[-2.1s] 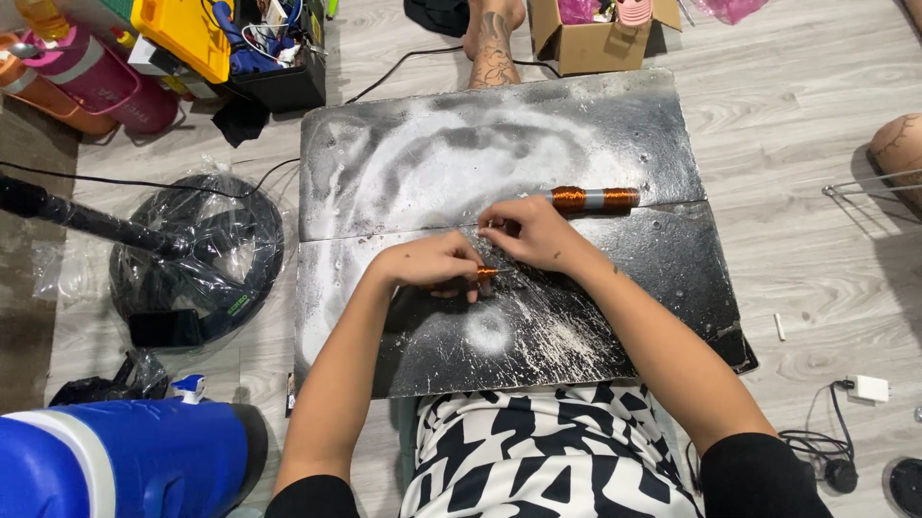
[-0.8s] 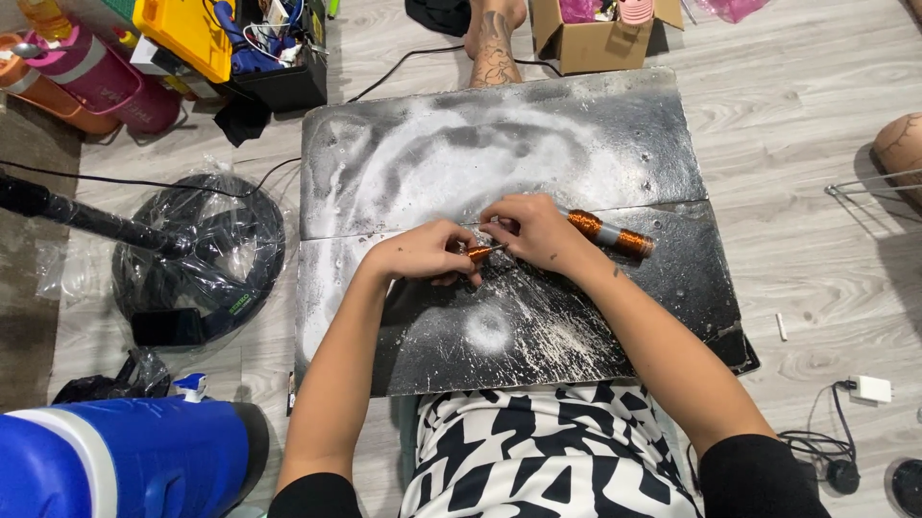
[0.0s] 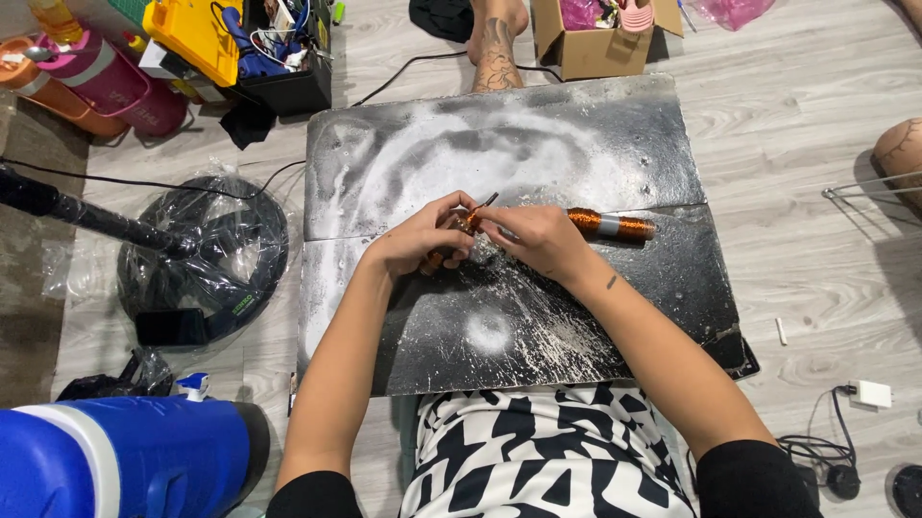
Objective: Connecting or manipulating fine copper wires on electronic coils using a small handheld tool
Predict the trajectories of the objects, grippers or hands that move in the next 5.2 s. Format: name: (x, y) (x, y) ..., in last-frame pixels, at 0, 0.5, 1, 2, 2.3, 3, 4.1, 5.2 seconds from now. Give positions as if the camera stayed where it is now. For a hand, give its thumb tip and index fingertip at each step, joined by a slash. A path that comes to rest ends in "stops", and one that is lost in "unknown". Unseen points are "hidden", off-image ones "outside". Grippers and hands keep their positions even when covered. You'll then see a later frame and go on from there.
small pointed rod wound with copper wire: (465, 224) (471, 217) (480, 197) (482, 249) (466, 209) (428, 188) (245, 208) (482, 224)
gray pipe spool of copper wire: (605, 226) (605, 226) (605, 226) (605, 226) (605, 226) (573, 225) (599, 190) (613, 198)
left hand: (472, 240)/(474, 218) (481, 239)/(486, 210) (479, 216)/(484, 186) (480, 259)/(479, 246) (473, 220)/(468, 213) (447, 188)/(440, 191) (284, 197)/(275, 196) (490, 239)/(481, 239)
right hand: (489, 224)/(478, 213) (495, 212)/(485, 199) (497, 200)/(498, 195) (500, 221)/(499, 221) (493, 230)/(490, 229) (581, 244)/(573, 206) (585, 201)/(576, 158) (509, 224)/(507, 224)

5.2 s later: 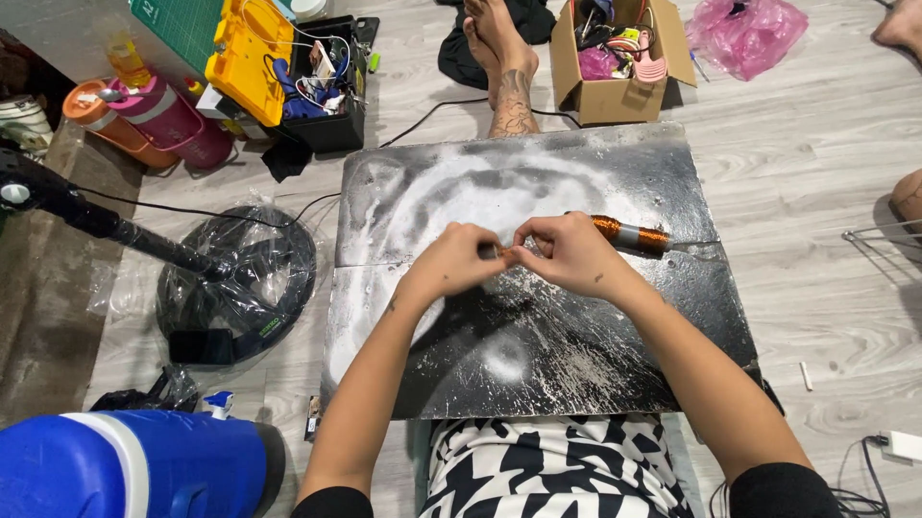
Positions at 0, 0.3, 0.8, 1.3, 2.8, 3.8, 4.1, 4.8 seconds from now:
small pointed rod wound with copper wire: (498, 253) (486, 235) (499, 283) (479, 240) (490, 262) (498, 283) (486, 248) (498, 278)
left hand: (506, 267)/(497, 267) (497, 251)/(489, 246) (506, 289)/(504, 289) (488, 250)/(484, 259) (499, 277)/(489, 280) (502, 296)/(492, 297) (492, 267)/(487, 265) (497, 296)/(492, 294)

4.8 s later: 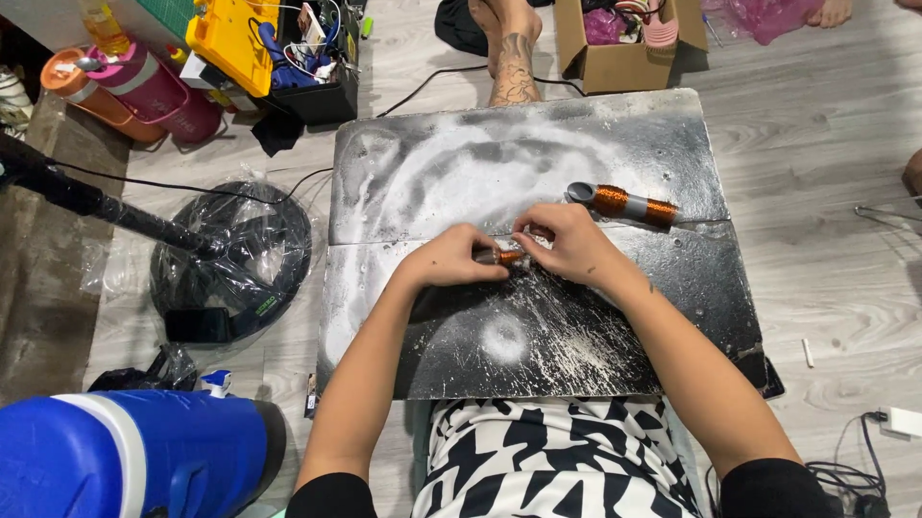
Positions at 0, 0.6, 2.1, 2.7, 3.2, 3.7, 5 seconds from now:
small pointed rod wound with copper wire: (501, 256) (493, 251) (486, 219) (491, 222) (502, 267) (495, 256) (417, 178)
gray pipe spool of copper wire: (627, 206) (627, 206) (627, 206) (627, 206) (627, 206) (627, 206) (556, 220)
left hand: (500, 276)/(495, 273) (496, 268)/(499, 255) (493, 234)/(484, 240) (495, 237)/(484, 250) (500, 277)/(487, 286) (501, 265)/(496, 272) (432, 178)/(432, 181)
right hand: (520, 235)/(516, 232) (522, 233)/(517, 229) (518, 242)/(514, 237) (519, 240)/(518, 237) (518, 235)/(514, 232) (520, 237)/(513, 233) (573, 233)/(566, 181)

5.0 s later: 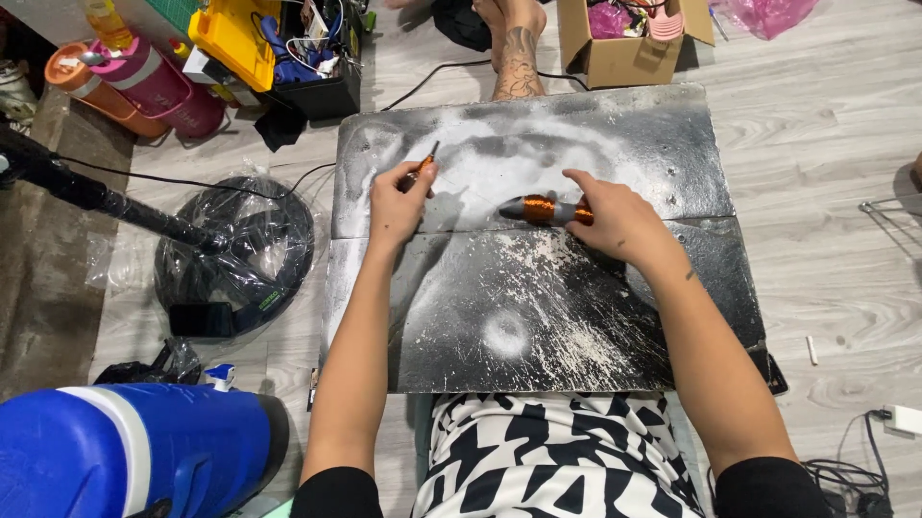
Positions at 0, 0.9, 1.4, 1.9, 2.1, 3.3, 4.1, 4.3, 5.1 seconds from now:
small pointed rod wound with copper wire: (418, 170) (339, 175) (491, 216) (505, 256) (512, 262) (499, 253) stops
gray pipe spool of copper wire: (559, 213) (605, 182) (612, 189) stops
left hand: (433, 170)/(433, 173) (334, 143)/(346, 155) (503, 228)/(502, 215) (500, 261)/(506, 261) (505, 269)/(505, 274) (498, 264)/(489, 271) (494, 266)/(498, 271) (495, 268)/(491, 276) (489, 263)/(495, 266)
right hand: (576, 227)/(570, 173) (614, 184)/(598, 155) (506, 246)/(506, 237) (517, 243)/(520, 242) (522, 240)/(527, 236) (512, 254)/(507, 250) (515, 240)/(509, 238) stops

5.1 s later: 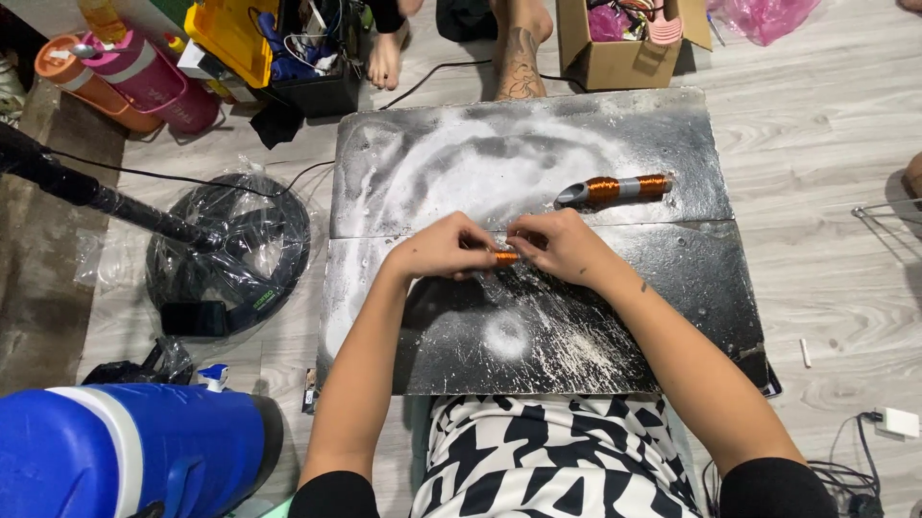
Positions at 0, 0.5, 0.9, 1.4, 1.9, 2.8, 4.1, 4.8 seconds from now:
small pointed rod wound with copper wire: (500, 258) (497, 234) (489, 210) (509, 262) (497, 232) (501, 241) (399, 174) (267, 162)
gray pipe spool of copper wire: (621, 190) (621, 190) (621, 190) (621, 190) (621, 190) (621, 190) (593, 220) (639, 184)
left hand: (490, 261)/(496, 265) (496, 243)/(488, 257) (489, 223)/(489, 230) (500, 268)/(510, 265) (499, 242)/(494, 239) (513, 258)/(499, 252) (415, 169)/(405, 173) (281, 145)/(284, 152)
right hand: (518, 240)/(509, 236) (514, 247)/(510, 245) (518, 244)/(516, 236) (525, 233)/(523, 230) (520, 245)/(515, 243) (522, 241)/(520, 240) (591, 242)/(579, 206) (647, 200)/(632, 164)

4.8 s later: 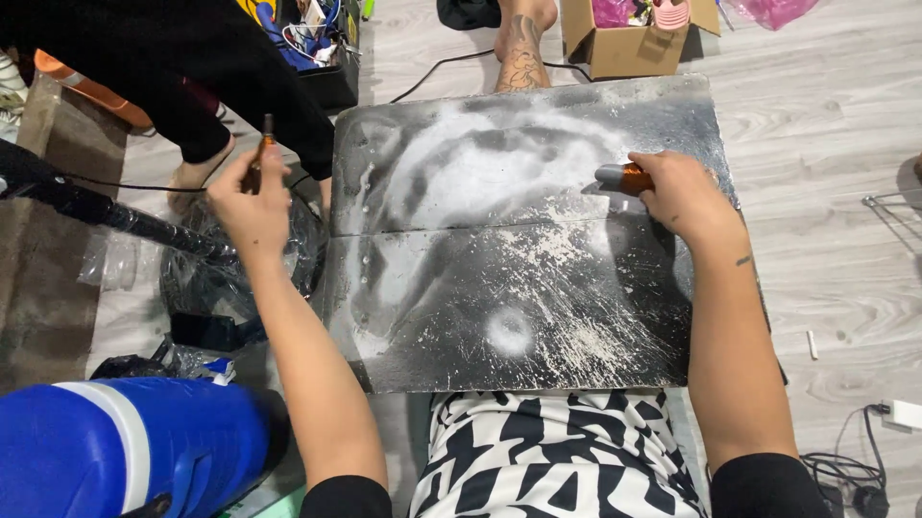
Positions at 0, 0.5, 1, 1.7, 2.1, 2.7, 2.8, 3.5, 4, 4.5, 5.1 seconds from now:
small pointed rod wound with copper wire: (259, 161) (483, 195) (511, 224) (501, 198) (514, 253) (502, 198) (500, 203) (516, 236) (495, 209) (512, 260) (493, 211)
gray pipe spool of copper wire: (638, 178) (663, 180) stops
left hand: (273, 144)/(277, 151) (496, 201)/(488, 186) (525, 238)/(508, 213) (503, 203)/(498, 199) (519, 252)/(510, 236) (506, 202)/(495, 198) (506, 205)/(496, 199) (525, 250)/(515, 235) (505, 224)/(495, 213) (514, 274)/(512, 263) (505, 227)/(491, 213)
right hand: (647, 195)/(632, 158) (516, 223)/(508, 199) (527, 217)/(525, 213) (539, 221)/(538, 220) (539, 222)/(537, 221) (531, 228)/(531, 226) (533, 223)/(527, 221) (533, 218)/(533, 213) (525, 227)/(519, 224) (531, 225)/(528, 225) (529, 237)/(526, 235)

